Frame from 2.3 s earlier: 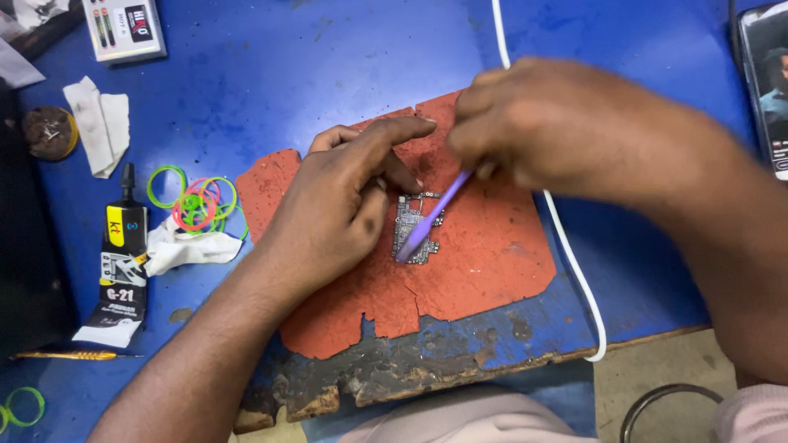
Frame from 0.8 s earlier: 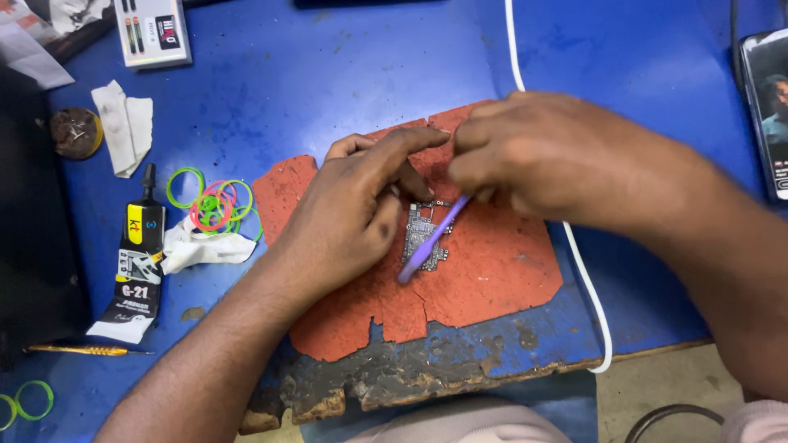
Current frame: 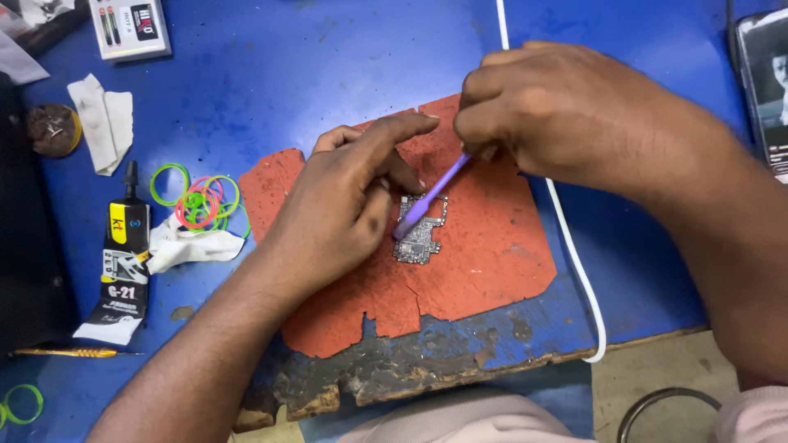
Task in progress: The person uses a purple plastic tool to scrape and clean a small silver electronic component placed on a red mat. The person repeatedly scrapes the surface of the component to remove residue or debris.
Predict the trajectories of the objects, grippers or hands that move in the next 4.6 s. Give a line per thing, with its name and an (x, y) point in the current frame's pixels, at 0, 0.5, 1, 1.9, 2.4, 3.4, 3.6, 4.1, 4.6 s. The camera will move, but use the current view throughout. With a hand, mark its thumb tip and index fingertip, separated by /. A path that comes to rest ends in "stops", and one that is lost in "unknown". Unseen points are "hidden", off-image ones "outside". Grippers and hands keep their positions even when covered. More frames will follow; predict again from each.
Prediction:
purple toothbrush: (461, 162) (441, 205) (463, 162) (457, 176) (443, 194) (450, 209) (468, 167) (470, 174) (454, 210)
right hand: (492, 145)/(481, 148) (485, 188)/(453, 189) (491, 145)/(478, 148) (501, 169)/(468, 160) (496, 187)/(462, 178) (501, 200)/(466, 195) (510, 159)/(496, 152) (519, 159)/(491, 152) (498, 200)/(458, 197)

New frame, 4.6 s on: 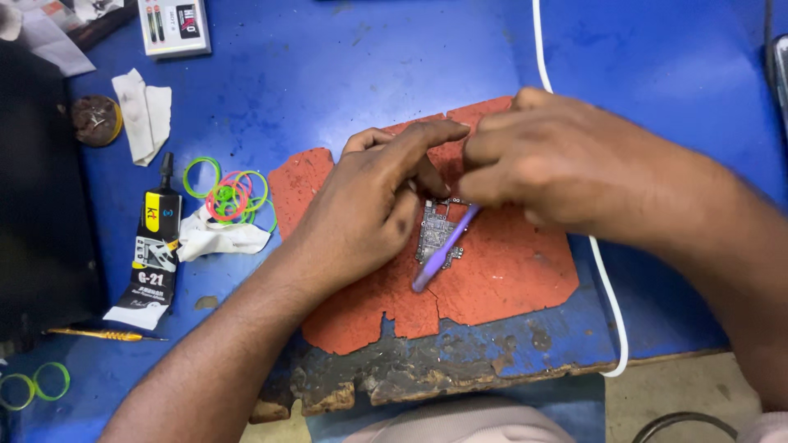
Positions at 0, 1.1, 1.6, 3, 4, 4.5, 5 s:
purple toothbrush: (473, 210) (490, 154) (471, 182) (472, 167) (459, 155) (444, 186) (473, 154)
left hand: (398, 194)/(462, 130) (391, 188)/(453, 121) (394, 188)/(452, 118) (382, 143)/(423, 99) (385, 147)/(423, 90) (379, 150)/(421, 77) (388, 172)/(418, 162)
right hand: (519, 201)/(478, 197) (518, 135)/(508, 136) (523, 177)/(480, 160) (473, 156)/(477, 129) (460, 145)/(472, 113) (450, 183)/(464, 146) (474, 146)/(486, 114)

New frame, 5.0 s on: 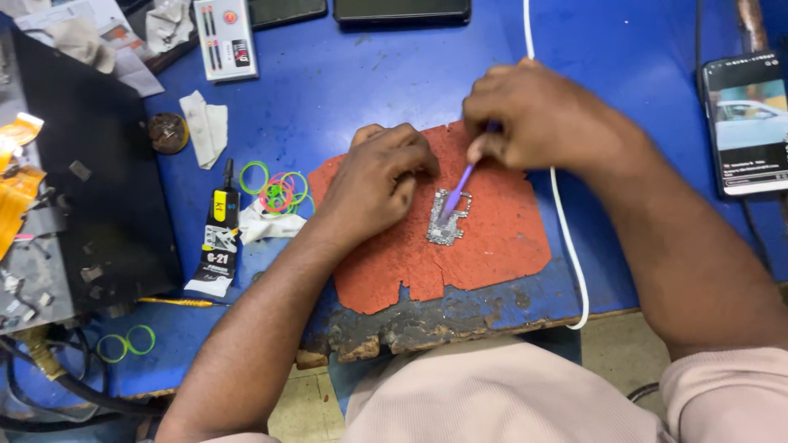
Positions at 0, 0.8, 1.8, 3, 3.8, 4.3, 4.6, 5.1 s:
purple toothbrush: (472, 165) (465, 195) (457, 197) (459, 197) (476, 173) (465, 188) (468, 135) (419, 159)
left hand: (405, 179)/(429, 172) (410, 192)/(435, 192) (410, 191)/(429, 192) (412, 194)/(431, 194) (408, 190)/(427, 192) (408, 190)/(429, 191) (411, 158)/(428, 108) (385, 183)/(418, 158)
right hand: (472, 158)/(482, 134) (473, 192)/(473, 169) (469, 188)/(469, 167) (471, 182)/(475, 167) (482, 159)/(475, 141) (482, 173)/(474, 158) (464, 113)/(461, 115) (487, 82)/(485, 78)

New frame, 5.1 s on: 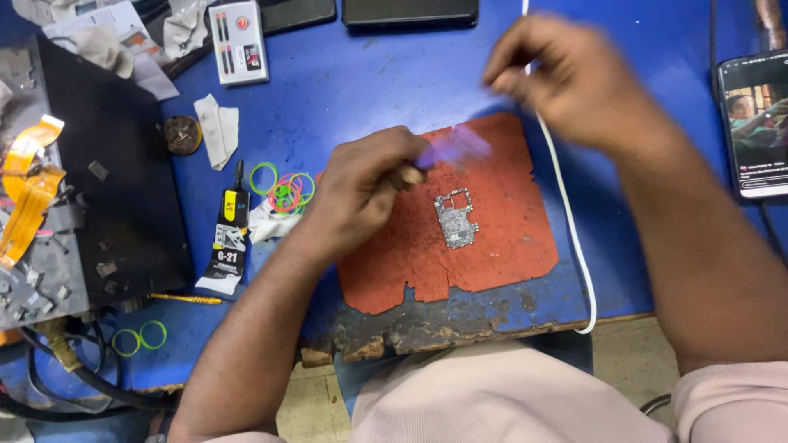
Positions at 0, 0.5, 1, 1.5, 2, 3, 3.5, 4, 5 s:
purple toothbrush: (425, 158) (416, 202) (414, 199) (414, 199) (409, 192) (404, 188) (409, 193) (413, 194) (418, 196)
left hand: (390, 181)/(424, 156) (402, 195)/(401, 198) (401, 192)/(414, 188) (401, 190)/(405, 193) (393, 184)/(398, 186) (387, 184)/(389, 180) (392, 186)/(396, 184) (393, 185)/(404, 180) (397, 191)/(411, 189)
right hand: (494, 80)/(493, 76) (562, 36)/(561, 35) (740, 44)/(728, 40) outside (467, 124)/(442, 102) (464, 191)/(450, 191) (461, 194)/(449, 191) (464, 193)/(450, 191) (458, 191)/(446, 189)

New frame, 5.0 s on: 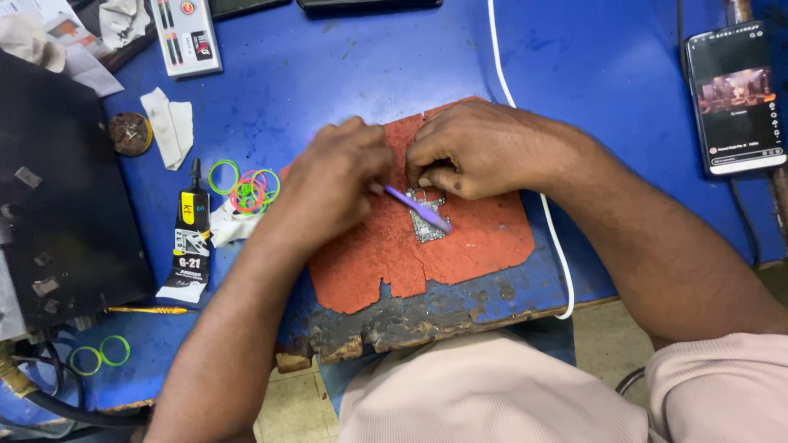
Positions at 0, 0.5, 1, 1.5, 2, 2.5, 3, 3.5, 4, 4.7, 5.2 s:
purple toothbrush: (390, 191) (378, 179) (377, 187) (396, 204) (379, 188) (398, 206) (377, 187) (387, 197) (378, 188) (382, 197) (387, 201)
left hand: (368, 187)/(382, 183) (360, 173)/(362, 171) (355, 183)/(365, 178) (375, 203)/(391, 198) (357, 184)/(363, 181) (377, 201)/(392, 197) (354, 183)/(362, 179) (364, 191)/(373, 193) (364, 176)/(367, 180) (364, 187)/(377, 186) (367, 192)/(378, 194)

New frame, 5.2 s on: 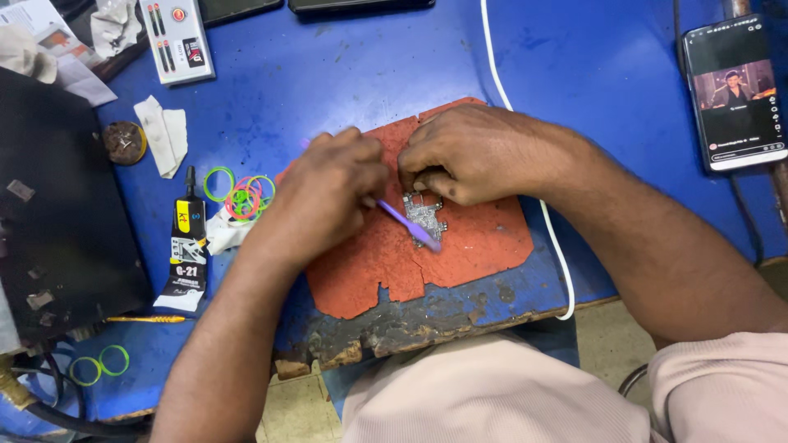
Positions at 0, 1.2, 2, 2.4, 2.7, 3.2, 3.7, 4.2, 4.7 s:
purple toothbrush: (383, 204) (386, 208) (372, 187) (392, 201) (390, 202) (391, 198) (382, 191) (373, 185) (375, 181)
left hand: (362, 196)/(373, 197) (364, 206)/(375, 202) (355, 183)/(360, 181) (371, 199)/(386, 193) (365, 197)/(384, 191) (368, 193)/(387, 189) (361, 186)/(374, 183) (353, 180)/(356, 176) (355, 183)/(356, 177)

